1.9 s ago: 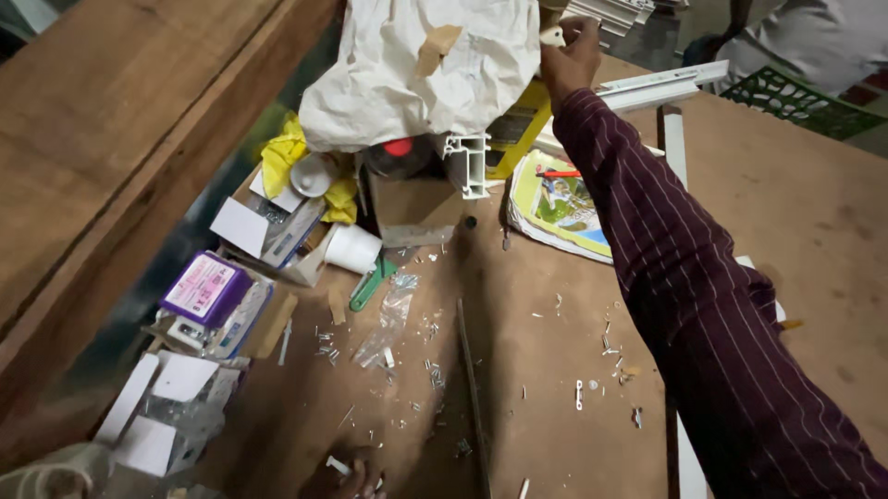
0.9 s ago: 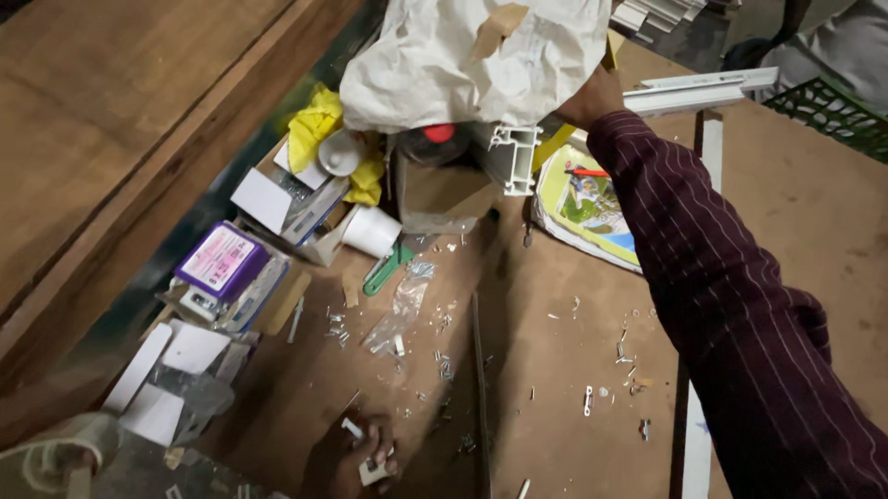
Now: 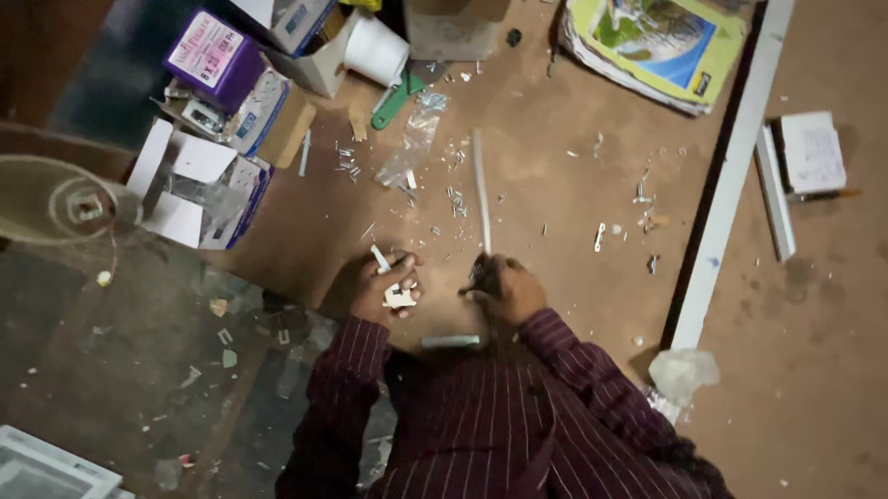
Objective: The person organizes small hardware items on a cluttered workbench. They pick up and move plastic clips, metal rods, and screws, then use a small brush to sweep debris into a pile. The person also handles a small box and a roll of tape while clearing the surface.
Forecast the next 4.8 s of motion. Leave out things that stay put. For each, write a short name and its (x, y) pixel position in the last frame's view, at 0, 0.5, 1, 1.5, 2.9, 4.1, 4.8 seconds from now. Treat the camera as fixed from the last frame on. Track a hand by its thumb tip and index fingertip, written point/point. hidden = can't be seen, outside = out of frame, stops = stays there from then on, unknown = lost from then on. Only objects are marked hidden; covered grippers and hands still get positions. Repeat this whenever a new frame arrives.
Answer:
long thin white strip: (486, 238) (489, 242) (539, 257) (644, 317) (658, 283) hidden hidden
bunch of white plastic clips: (395, 288) (386, 323) (451, 302) outside hidden hidden hidden
left hand: (408, 261)/(418, 264) (403, 303)/(408, 301) (484, 302)/(479, 296) (628, 12)/(613, 21) outside outside outside
right hand: (474, 295)/(496, 257) (487, 288)/(503, 267) (533, 287)/(540, 259) (617, 342)/(626, 313) (606, 280)/(614, 260) (690, 294)/(700, 274) (635, 310)/(642, 299)

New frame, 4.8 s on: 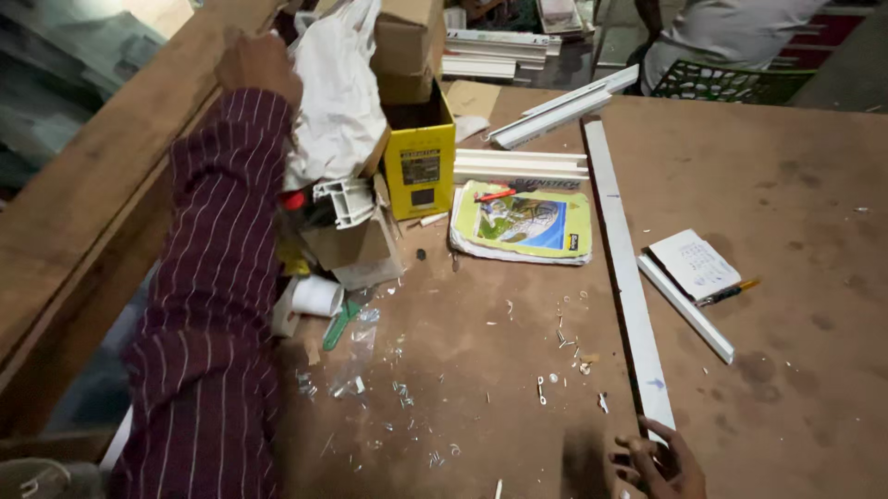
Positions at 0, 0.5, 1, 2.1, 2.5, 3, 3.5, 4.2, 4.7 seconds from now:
white plastic cup: (318, 297) (318, 297) (318, 297) (318, 297) (318, 297) (314, 292) (320, 293) (325, 321) (204, 279)
left hand: (279, 77)/(272, 74) (227, 129)/(179, 95) outside (359, 388)/(356, 383) (346, 321)/(303, 310) (315, 279)/(291, 311) (322, 277)/(299, 310) (360, 331)/(338, 337) (230, 301)/(215, 300)
right hand: (638, 448)/(643, 429) (638, 443)/(645, 415) (608, 456)/(610, 424) outside/(705, 469) (700, 476)/(707, 450) (695, 458)/(702, 432) (695, 471)/(704, 448) (676, 460)/(681, 436) (677, 477)/(681, 449)

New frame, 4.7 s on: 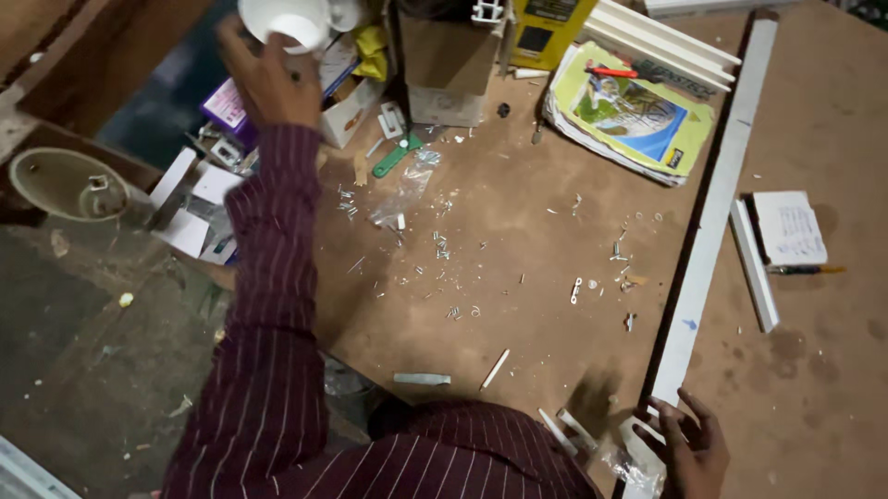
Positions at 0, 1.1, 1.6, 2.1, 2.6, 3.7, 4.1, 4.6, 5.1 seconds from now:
green-handled scraper: (404, 147) (404, 147) (407, 146) (410, 144) (419, 150) (431, 162) (451, 239) (484, 274) (568, 104)
left hand: (304, 60)/(289, 50) (420, 178)/(405, 156) (430, 124)/(399, 92) (403, 162)/(389, 143) (418, 177)/(395, 150) (420, 180)/(413, 181) (437, 242)/(434, 240) (492, 276)/(483, 274) (486, 177)/(471, 164)
right hand: (668, 414)/(680, 396) (670, 399)/(682, 384) (664, 386)/(677, 374) (669, 394)/(680, 379) (664, 396)/(674, 380) (664, 395)/(675, 376) (634, 377)/(656, 353) (490, 284)/(484, 245) (559, 109)/(572, 93)

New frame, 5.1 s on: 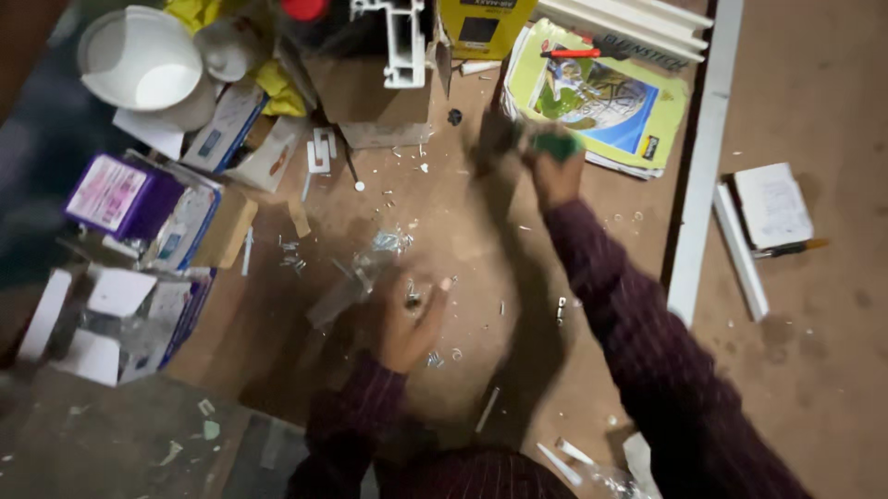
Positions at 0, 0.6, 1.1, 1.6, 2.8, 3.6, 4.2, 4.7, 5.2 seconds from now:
green-handled scraper: (538, 141) (504, 64) (494, 64) (483, 73) (482, 41) (506, 80) (497, 170) (428, 148) (345, 113)
open brown cardboard box: (377, 105) (341, 93) (349, 52) (356, 53) (385, 43) stops
white U-shaped plastic clip: (320, 151) (320, 151) (320, 151) (320, 151) (320, 151) (320, 151) (320, 151) (320, 151) (356, 169)
left hand: (449, 278)/(430, 258) (462, 74)/(417, 61) (454, 49)/(408, 46) (445, 50)/(400, 60) (421, 259)/(381, 222) (384, 287)/(371, 264) (359, 292)/(346, 269) (321, 271)/(291, 256) (227, 298)/(201, 301)
right hand: (529, 150)/(543, 132) (496, 65)/(509, 57) (482, 72)/(495, 63) (472, 74)/(485, 66) (474, 54)/(489, 41) (505, 80)/(491, 72) (504, 168)/(496, 160) (431, 152)/(425, 145) (357, 117)/(336, 111)

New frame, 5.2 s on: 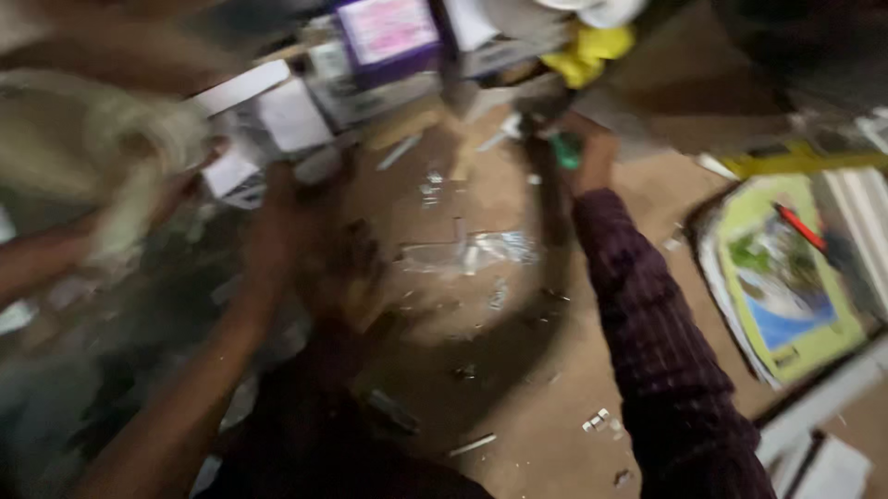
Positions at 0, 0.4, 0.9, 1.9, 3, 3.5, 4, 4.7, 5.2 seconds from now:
green-handled scraper: (558, 136) (563, 273) (420, 279) (432, 368) (419, 320) (435, 381) (382, 409) (382, 445) (425, 458)
white U-shaped plastic clip: (548, 188) (553, 213) (524, 267) stops
left hand: (348, 202)/(315, 183) (368, 332)/(355, 305) outside outside/(111, 488) (243, 432)/(240, 410) (246, 427)/(246, 405) (282, 413)/(282, 401) (268, 391)/(271, 382) (204, 433)/(205, 425)
right hand: (560, 146)/(550, 128) (563, 280)/(562, 259) (433, 285)/(419, 266) (439, 373)/(430, 359) (421, 324)/(411, 310) (446, 388)/(426, 381) (398, 424)/(377, 421) (396, 456)/(373, 442) (429, 459)/(414, 458)

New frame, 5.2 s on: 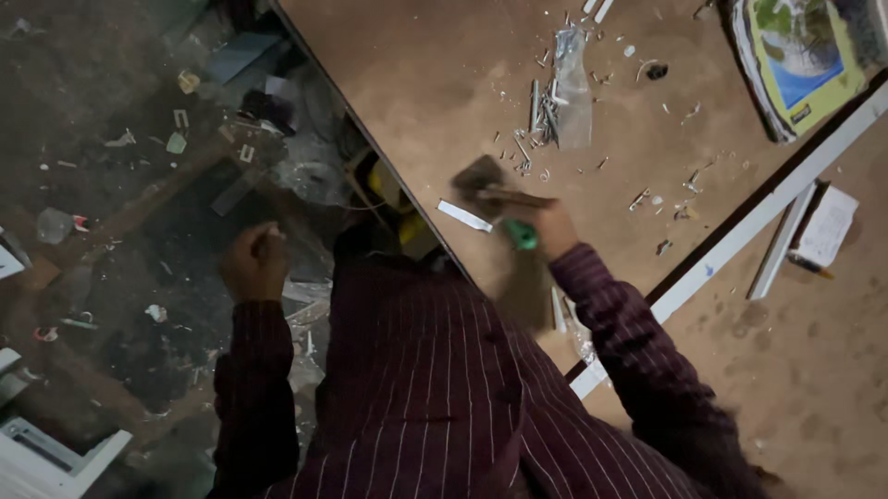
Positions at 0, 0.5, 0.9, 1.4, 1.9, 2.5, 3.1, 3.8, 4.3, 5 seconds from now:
green-handled scraper: (505, 213) (516, 249) (534, 268) (620, 265) (489, 185) (612, 252) (571, 347) (694, 345) (657, 271) (663, 304)
flat white plastic shim: (465, 215) (495, 239) (538, 253) (590, 271) stops
short thin white stick: (524, 297) (524, 297) (598, 266) (603, 292) stops
tapered white plastic wedge: (558, 309) (558, 309) (558, 309) (558, 309) (558, 309) (558, 309) (525, 341) (560, 224) stops
clear plastic wrapper: hidden hidden (649, 372) (649, 372) (649, 372) (597, 367) (560, 364) (616, 301) stops
left hand: (272, 231)/(270, 227) (293, 201)/(297, 202) (289, 192)/(278, 189) (293, 199)/(290, 190) (329, 199)/(330, 192) (355, 174)/(353, 170) (453, 222)/(446, 213) (479, 220)/(488, 209) (451, 213)/(453, 202) (457, 196)/(456, 186)
right hand: (508, 216)/(494, 214) (520, 262)/(521, 255) (542, 276)/(545, 267) (632, 278)/(641, 275) (509, 188)/(512, 180) (628, 265)/(635, 259) (573, 362)/(580, 355) (688, 340)/(696, 349) (648, 280)/(687, 262) (649, 307)/(670, 296)

